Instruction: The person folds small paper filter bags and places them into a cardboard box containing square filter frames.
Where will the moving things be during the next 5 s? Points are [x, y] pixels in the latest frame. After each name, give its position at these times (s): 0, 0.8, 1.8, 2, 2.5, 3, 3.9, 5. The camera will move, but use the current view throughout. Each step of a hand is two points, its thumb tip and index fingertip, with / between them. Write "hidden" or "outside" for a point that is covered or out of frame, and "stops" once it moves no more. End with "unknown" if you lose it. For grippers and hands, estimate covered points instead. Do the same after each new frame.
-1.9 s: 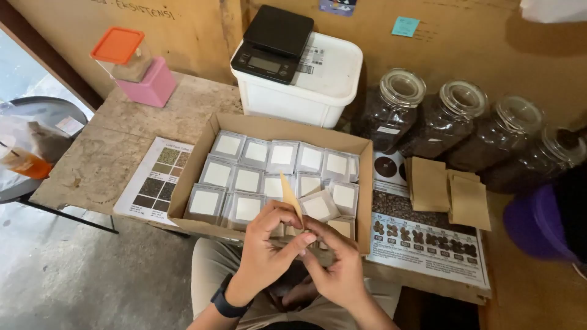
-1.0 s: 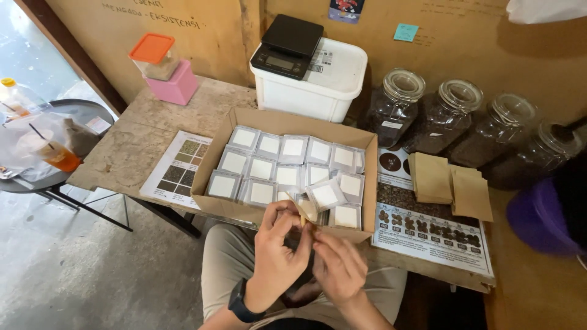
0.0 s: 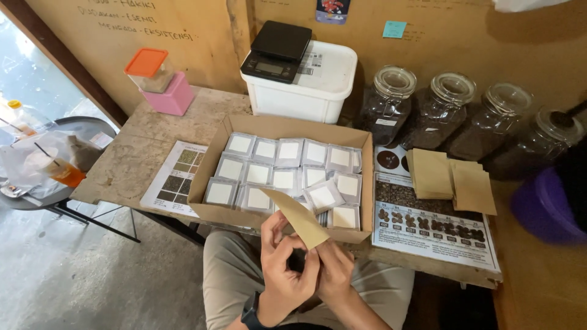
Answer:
brown paper envelope: [296, 216] [294, 223] [310, 204] [303, 203] [289, 193] [255, 178] stops
white square filter bag: [323, 196] [323, 196] [323, 196] [323, 196] [323, 196] [322, 198] [308, 188] [286, 190]
left hand: [309, 245]/[310, 248] [291, 220]/[283, 177] [297, 188]/[297, 159] [297, 183]/[296, 157] [283, 176]/[282, 155] [222, 159]/[246, 153] [225, 156]/[244, 150] [231, 162]/[242, 152]
right hand: [314, 246]/[309, 233] [298, 253]/[295, 234] [305, 232]/[311, 223] [301, 232]/[306, 219] [293, 230]/[302, 217] [333, 206]/[320, 186] [332, 186]/[322, 175] [286, 197]/[288, 179]

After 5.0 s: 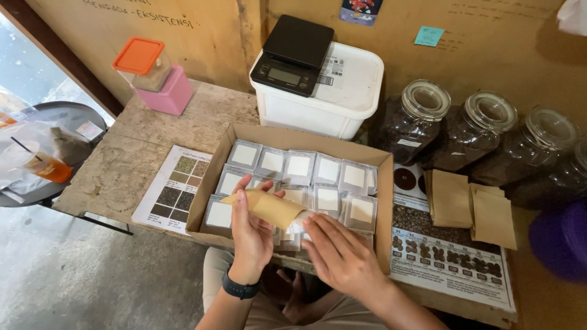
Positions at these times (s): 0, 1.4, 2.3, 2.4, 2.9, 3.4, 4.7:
brown paper envelope: [268, 208] [270, 209] [270, 210] [271, 210] [272, 212] [277, 213] [328, 231]
left hand: [239, 194]/[250, 178] [247, 199]/[249, 180] [246, 199]/[250, 179] [248, 199]/[251, 179] [250, 199]/[256, 179] [253, 196]/[263, 180] [331, 252]/[325, 236]
right hand: [302, 243]/[306, 224] [319, 234]/[309, 222] [320, 232]/[315, 224] [320, 230]/[315, 221] [315, 228]/[311, 224] [293, 247]/[296, 223] [347, 229]/[345, 223]

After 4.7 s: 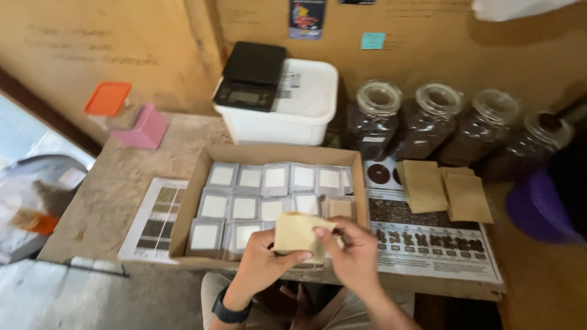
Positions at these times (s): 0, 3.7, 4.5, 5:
brown paper envelope: [303, 236] [577, 292] stops
brown paper envelope: [425, 186] [425, 186] [422, 183] [404, 182]
right hand: [321, 231]/[320, 225] [490, 248]/[502, 239] [421, 210]/[420, 191] [443, 197]/[437, 184]

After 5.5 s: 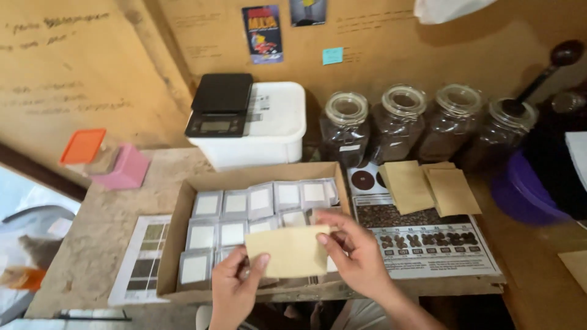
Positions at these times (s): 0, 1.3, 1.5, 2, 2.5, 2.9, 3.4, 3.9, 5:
brown paper envelope: [288, 251] [256, 253] [255, 250] [254, 246] [255, 245] [256, 253] [228, 293] [230, 290] [255, 276]
left hand: [263, 257]/[265, 256] [265, 271]/[268, 270] [268, 271]/[269, 269] [269, 271]/[267, 277] [266, 272]/[266, 275] [265, 283]/[266, 288] [205, 284]/[210, 247] [208, 294]/[195, 260] [238, 279]/[226, 244]
right hand: [320, 239]/[316, 216] [274, 281]/[270, 268] [276, 277]/[270, 267] [278, 272]/[277, 266] [283, 285]/[276, 269] [277, 288]/[272, 272] [262, 305]/[260, 313] [254, 320]/[261, 295] [262, 304]/[263, 272]

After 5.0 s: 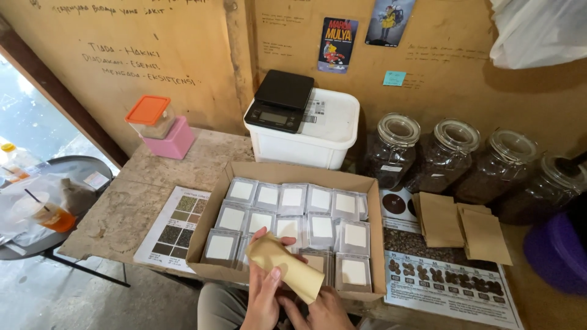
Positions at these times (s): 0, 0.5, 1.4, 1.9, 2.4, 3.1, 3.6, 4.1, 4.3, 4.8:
brown paper envelope: [286, 268] [283, 262] [206, 243] [210, 243] [212, 241] [221, 240] [218, 244] [216, 246] [221, 249] [233, 249]
white square filter bag: [292, 197] [292, 197] [291, 197] [293, 195] [302, 180] [279, 250] [271, 254] [266, 258] [269, 261] [271, 262]
left hand: [277, 265]/[267, 231] [273, 263]/[260, 230] [187, 247]/[187, 223] [191, 247]/[189, 224] [192, 243]/[193, 224] [200, 243]/[203, 221] [196, 252]/[194, 225] [194, 258]/[189, 228] [203, 260]/[195, 229] [211, 256]/[213, 229]
right hand: [283, 298]/[289, 267] [283, 298]/[293, 269] [292, 215]/[289, 201] [302, 194]/[298, 190] [318, 176]/[307, 171] [276, 253]/[276, 245] [281, 254]/[271, 252] [273, 258]/[269, 255] [273, 258]/[267, 256] [288, 263]/[278, 258]

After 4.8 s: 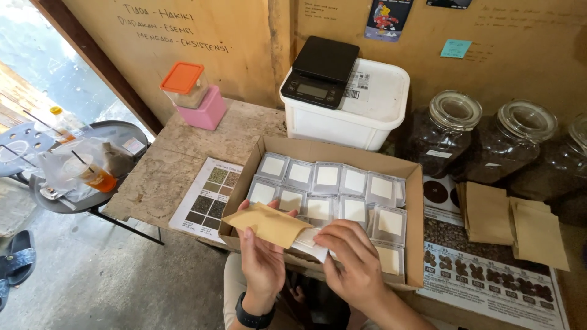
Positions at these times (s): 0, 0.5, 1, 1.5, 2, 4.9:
brown paper envelope: [268, 225] [275, 230] [285, 233] [316, 232] [342, 225] outside
left hand: [247, 229]/[248, 202] [253, 232]/[256, 205] [263, 232]/[269, 206] [292, 234]/[297, 217] [334, 250]/[325, 224] unknown
right hand: [326, 245]/[317, 239] [322, 245]/[316, 241] [301, 262]/[303, 238] [339, 243]/[332, 226] [362, 236]/[384, 209] outside

